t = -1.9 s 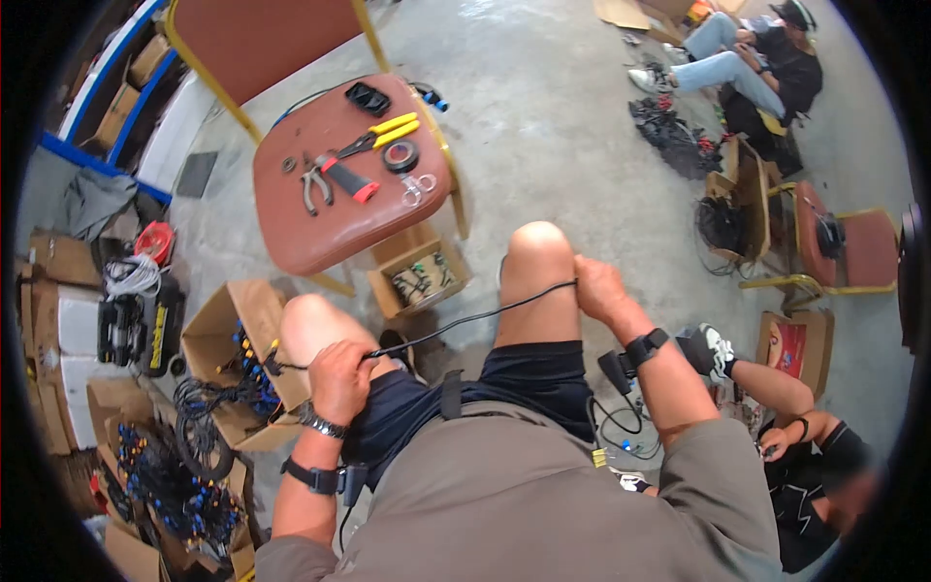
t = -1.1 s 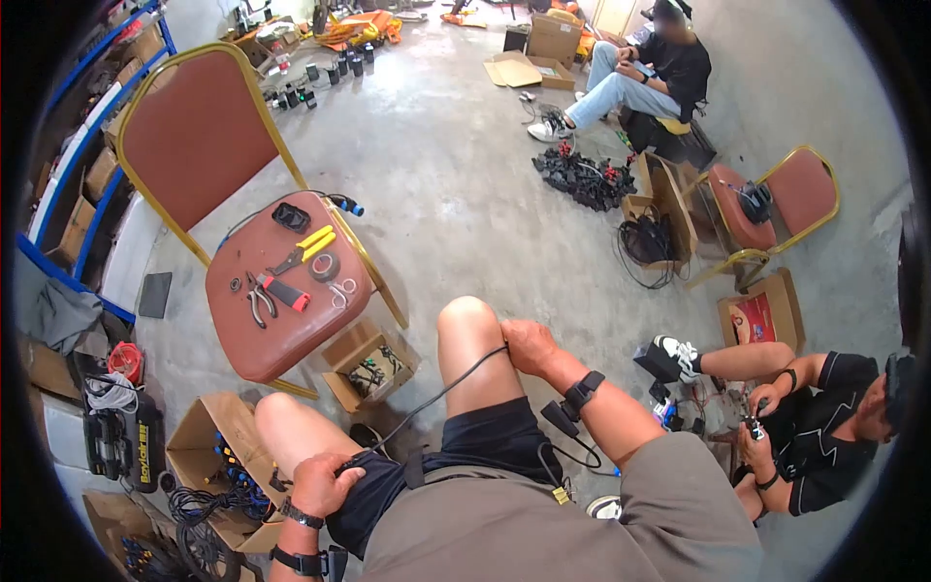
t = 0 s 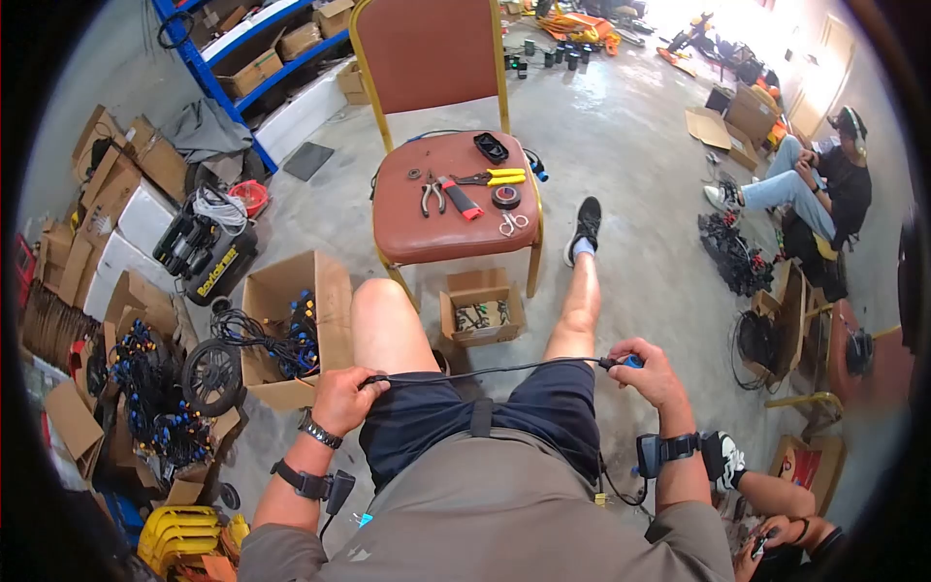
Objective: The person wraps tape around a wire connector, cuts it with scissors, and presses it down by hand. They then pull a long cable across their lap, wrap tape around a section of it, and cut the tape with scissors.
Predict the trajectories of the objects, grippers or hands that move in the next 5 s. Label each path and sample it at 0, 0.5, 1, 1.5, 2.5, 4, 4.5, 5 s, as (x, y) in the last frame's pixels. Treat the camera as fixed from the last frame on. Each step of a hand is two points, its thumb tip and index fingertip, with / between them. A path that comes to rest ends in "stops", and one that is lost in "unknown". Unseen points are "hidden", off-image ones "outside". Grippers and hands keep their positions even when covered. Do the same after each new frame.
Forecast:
black cable with blue connector: (473, 374) (461, 389) (477, 356) (492, 310) (487, 328) (473, 350) (478, 351) (485, 370)
left hand: (384, 386)/(378, 378) (381, 396)/(373, 389) (369, 376)/(365, 373) (402, 323)/(397, 320) (421, 325)/(415, 319) (407, 354)/(404, 350) (417, 355)/(417, 351) (418, 375)/(423, 373)
right hand: (611, 371)/(614, 358) (624, 365)/(620, 349) (615, 356)/(615, 324) (608, 317)/(604, 300) (603, 302)/(600, 304) (597, 320)/(598, 327) stops

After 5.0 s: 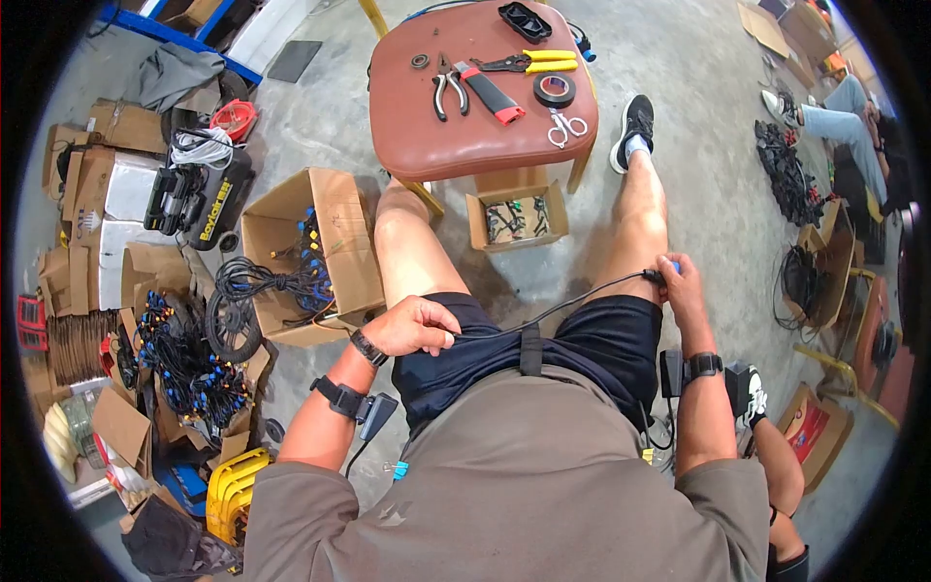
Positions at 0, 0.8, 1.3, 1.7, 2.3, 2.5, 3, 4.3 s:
black cable with blue connector: (531, 322) (530, 318) (527, 310) (533, 306) (527, 306) (519, 293) (478, 127) (417, 20)
left hand: (452, 340)/(457, 335) (451, 343)/(447, 338) (451, 336)/(445, 325) (455, 325)/(442, 319) (445, 324)/(439, 323) (411, 322)/(408, 319) (299, 174)/(302, 164) (369, 153)/(366, 147)
right hand: (661, 257)/(661, 262) (659, 258)/(660, 261) (660, 259)/(660, 261) (659, 259)/(659, 263) (660, 258)/(661, 262) (666, 249)/(666, 252) (692, 82)/(692, 67) (676, 147)/(676, 145)

